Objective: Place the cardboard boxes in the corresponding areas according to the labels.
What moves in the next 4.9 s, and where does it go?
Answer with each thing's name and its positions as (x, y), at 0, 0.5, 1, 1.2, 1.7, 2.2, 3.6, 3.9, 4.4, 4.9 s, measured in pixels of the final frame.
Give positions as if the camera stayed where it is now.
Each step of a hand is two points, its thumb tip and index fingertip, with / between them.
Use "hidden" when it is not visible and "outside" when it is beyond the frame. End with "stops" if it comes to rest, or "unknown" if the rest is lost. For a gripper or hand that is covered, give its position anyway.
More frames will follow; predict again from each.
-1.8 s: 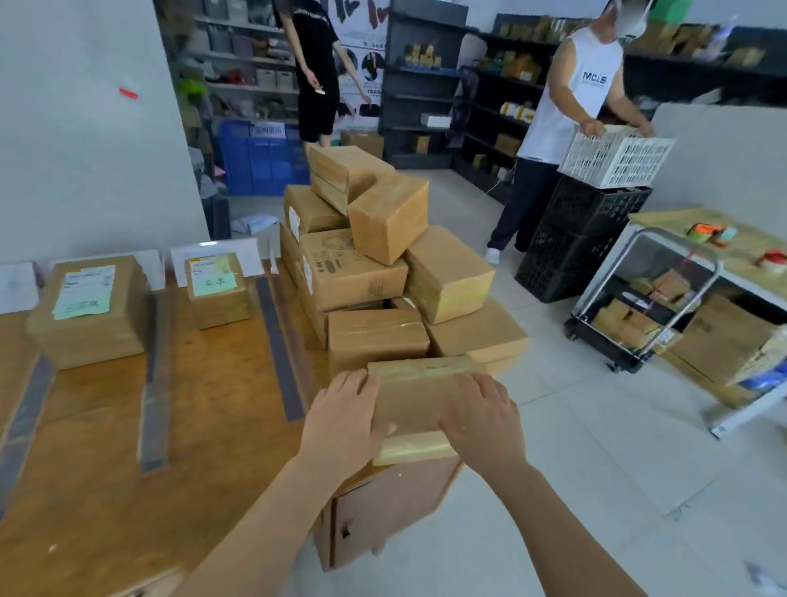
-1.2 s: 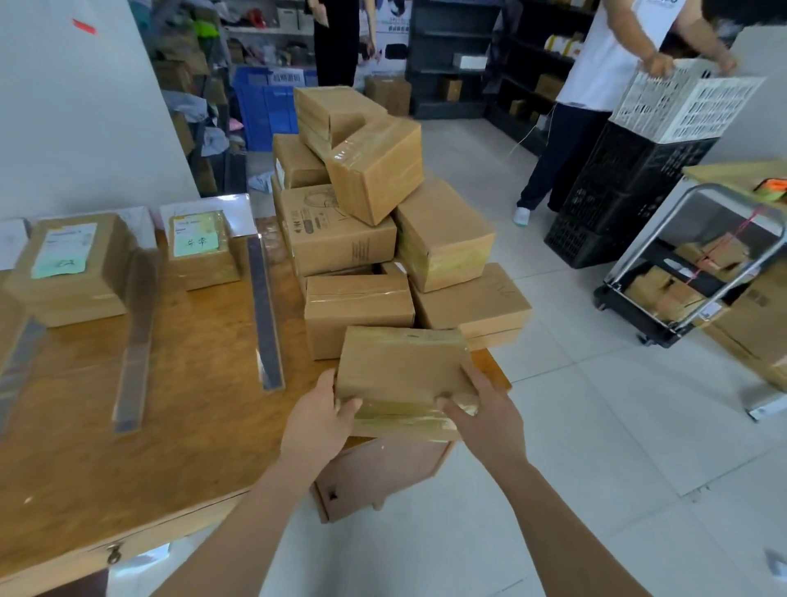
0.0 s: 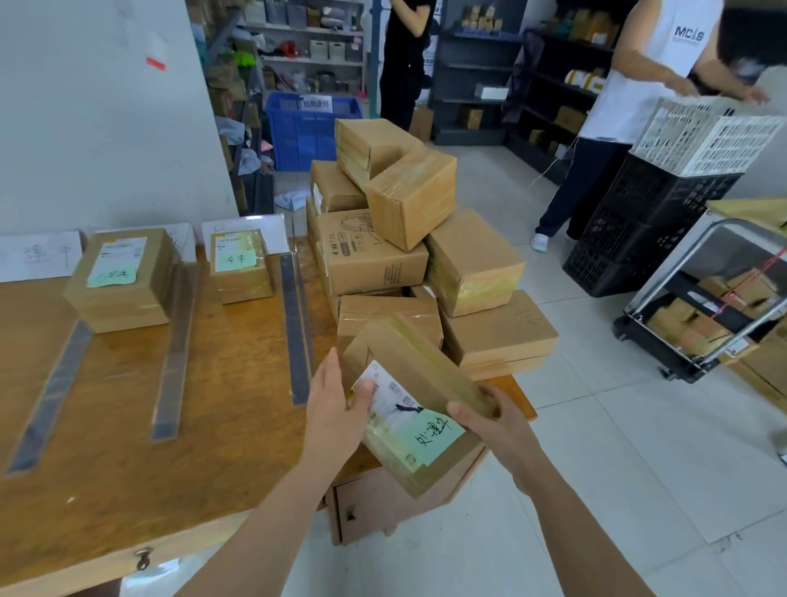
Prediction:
cardboard box with green 处理中 note and black scribble: (412, 400) (375, 353) (304, 330) (241, 334) outside outside (13, 304) (26, 308) outside outside
left hand: (376, 368)/(336, 339) (357, 381)/(334, 356) (260, 361)/(240, 348) (164, 372)/(148, 351) outside outside outside outside outside outside
right hand: (445, 405)/(475, 381) (440, 371)/(437, 370) (350, 361)/(358, 347) (269, 376)/(288, 347) outside outside outside outside/(21, 286) outside (73, 287)/(102, 247)

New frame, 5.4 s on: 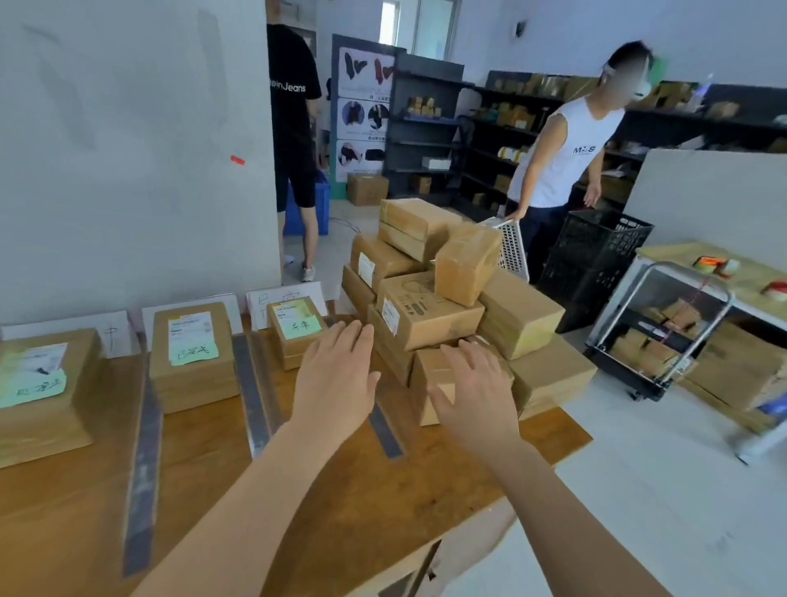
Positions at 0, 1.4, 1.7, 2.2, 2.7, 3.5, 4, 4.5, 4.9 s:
small cardboard box with green 处理中 note: (467, 262) (477, 255) (480, 252) (469, 246) (446, 247) (316, 313) (135, 418) (3, 487) outside
left hand: (383, 358)/(372, 309) (472, 244)/(476, 240) (481, 247)/(486, 233) (443, 245)/(447, 242) (453, 255)/(450, 243) (332, 334)/(307, 315) (119, 464)/(80, 459) outside outside
right hand: (430, 387)/(445, 351) (497, 240)/(504, 250) (503, 238)/(501, 253) (511, 242)/(483, 249) (490, 251)/(481, 245) (371, 324)/(352, 305) (209, 434)/(189, 428) (57, 491)/(39, 475) outside

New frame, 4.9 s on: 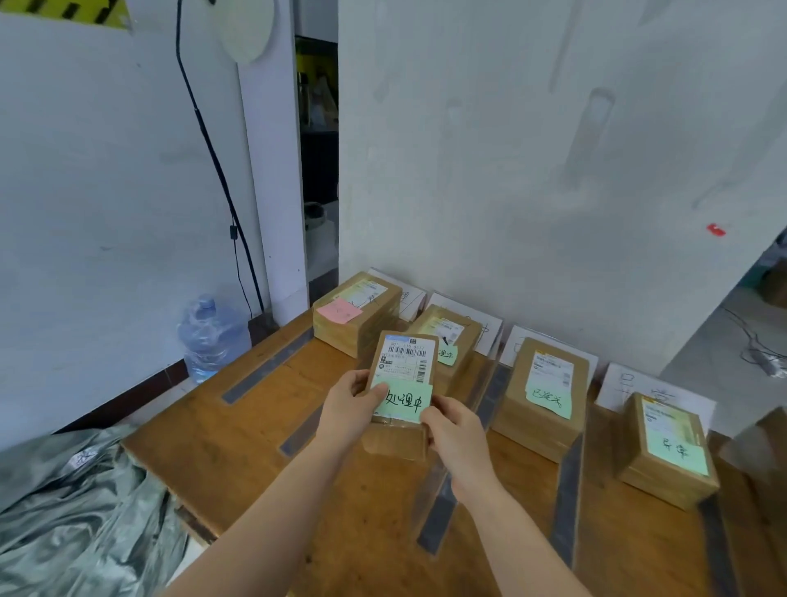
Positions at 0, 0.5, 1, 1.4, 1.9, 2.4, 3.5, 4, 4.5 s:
small cardboard box with green 处理中 note: (401, 391) (400, 405) (407, 415) (409, 412) (399, 401) stops
left hand: (384, 383)/(374, 373) (380, 388)/(375, 379) (386, 395)/(385, 382) (389, 393)/(395, 369) (478, 395)/(493, 351) (758, 589)/(785, 511) outside outside outside
right hand: (421, 407)/(414, 393) (410, 411)/(415, 399) (411, 423)/(410, 408) (415, 408)/(423, 388) (514, 435)/(552, 411) outside outside outside outside

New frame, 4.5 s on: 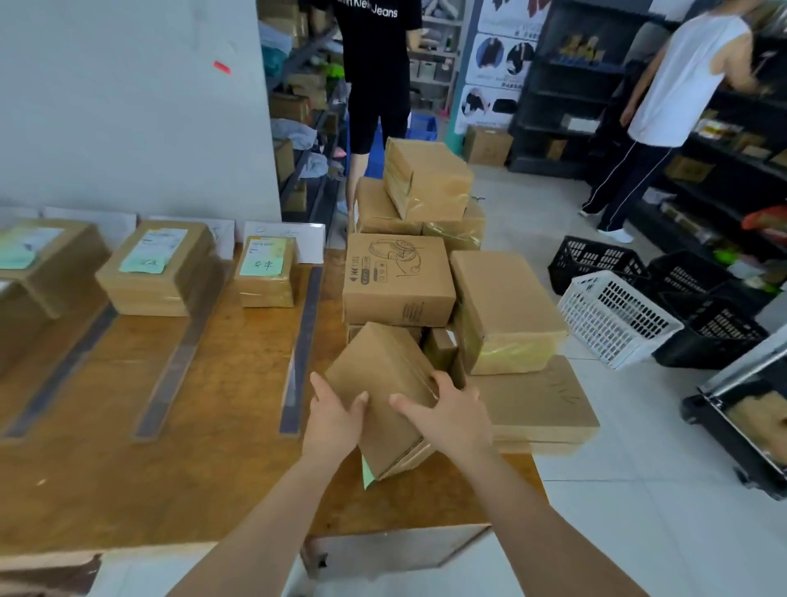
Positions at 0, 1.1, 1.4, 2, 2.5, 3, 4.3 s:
cardboard box with green 异常 note: (384, 396) (391, 403) (390, 403) (387, 402) (329, 324) (249, 297) (249, 319)
left hand: (364, 390)/(309, 370) (359, 411)/(352, 377) (373, 406)/(347, 387) (367, 414)/(356, 389) (293, 351)/(278, 315) (204, 300)/(201, 281) (241, 316)/(231, 293)
right hand: (391, 395)/(430, 371) (403, 378)/(437, 387) (406, 373)/(424, 388) (421, 414)/(426, 387) (369, 348)/(377, 309) (269, 296)/(279, 273) (264, 305)/(282, 290)

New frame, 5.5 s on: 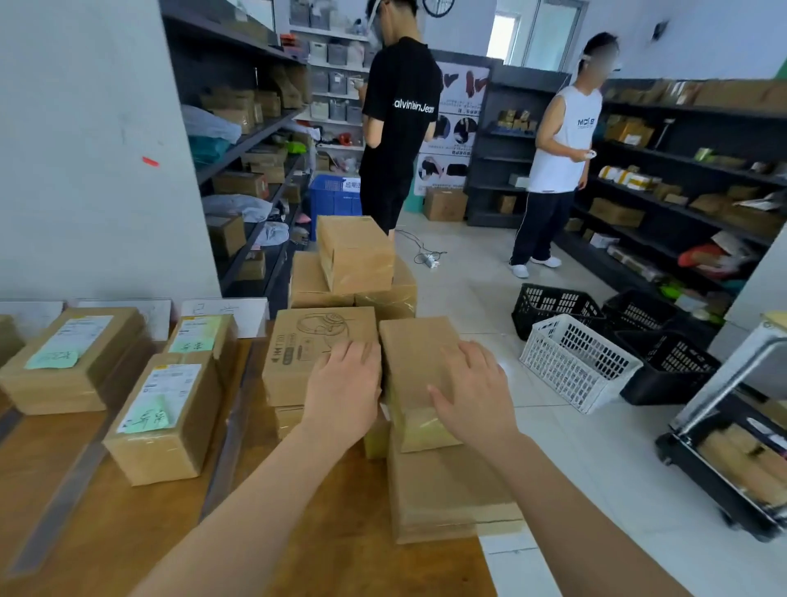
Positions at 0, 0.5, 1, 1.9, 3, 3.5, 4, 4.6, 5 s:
yellow-taped cardboard box with green 待处理 note: (423, 379) (429, 380) (447, 375) (441, 405) (475, 367) (473, 392) (438, 361) (179, 446) outside
left hand: (380, 379)/(376, 339) (392, 420)/(397, 393) (420, 373)/(409, 344) (428, 338)/(430, 331) (464, 367)/(412, 364) (466, 387)/(409, 376) (414, 377)/(400, 347) (103, 508)/(84, 489) outside
right hand: (432, 401)/(447, 364) (448, 415)/(466, 373) (470, 371)/(484, 351) (476, 364)/(494, 341) (557, 358)/(555, 367) (525, 358)/(531, 365) (504, 382)/(503, 392) (236, 501)/(245, 461) outside

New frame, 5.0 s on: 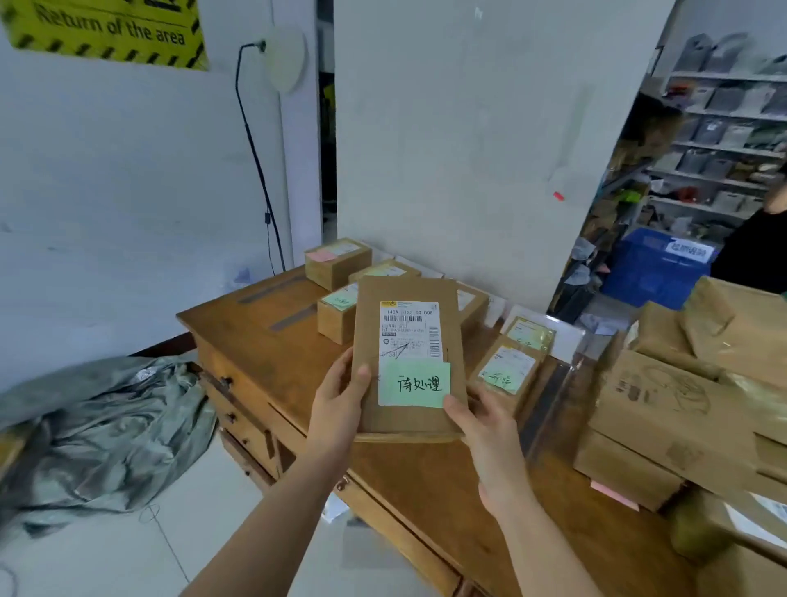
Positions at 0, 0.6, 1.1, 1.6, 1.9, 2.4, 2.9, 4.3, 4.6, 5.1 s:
yellow-taped cardboard box with green 待处理 note: (408, 357) (266, 291) (260, 250) (267, 245) (277, 248) (285, 265) (287, 277) (287, 275) (287, 275) hidden
left hand: (370, 365)/(365, 346) (230, 298)/(235, 283) (230, 248)/(234, 249) (244, 240)/(251, 242) (259, 243)/(265, 245) (267, 260)/(274, 260) (271, 271)/(279, 273) (320, 248)/(337, 230) (345, 275)/(367, 255) (408, 358)/(441, 329)
right hand: (441, 396)/(448, 380) (286, 313)/(296, 306) (268, 261)/(280, 259) (272, 250)/(281, 251) (279, 254)/(283, 255) (286, 275)/(300, 273) (289, 285)/(305, 284) (327, 263)/(350, 251) (353, 298)/(385, 286) (413, 389)/(456, 380)

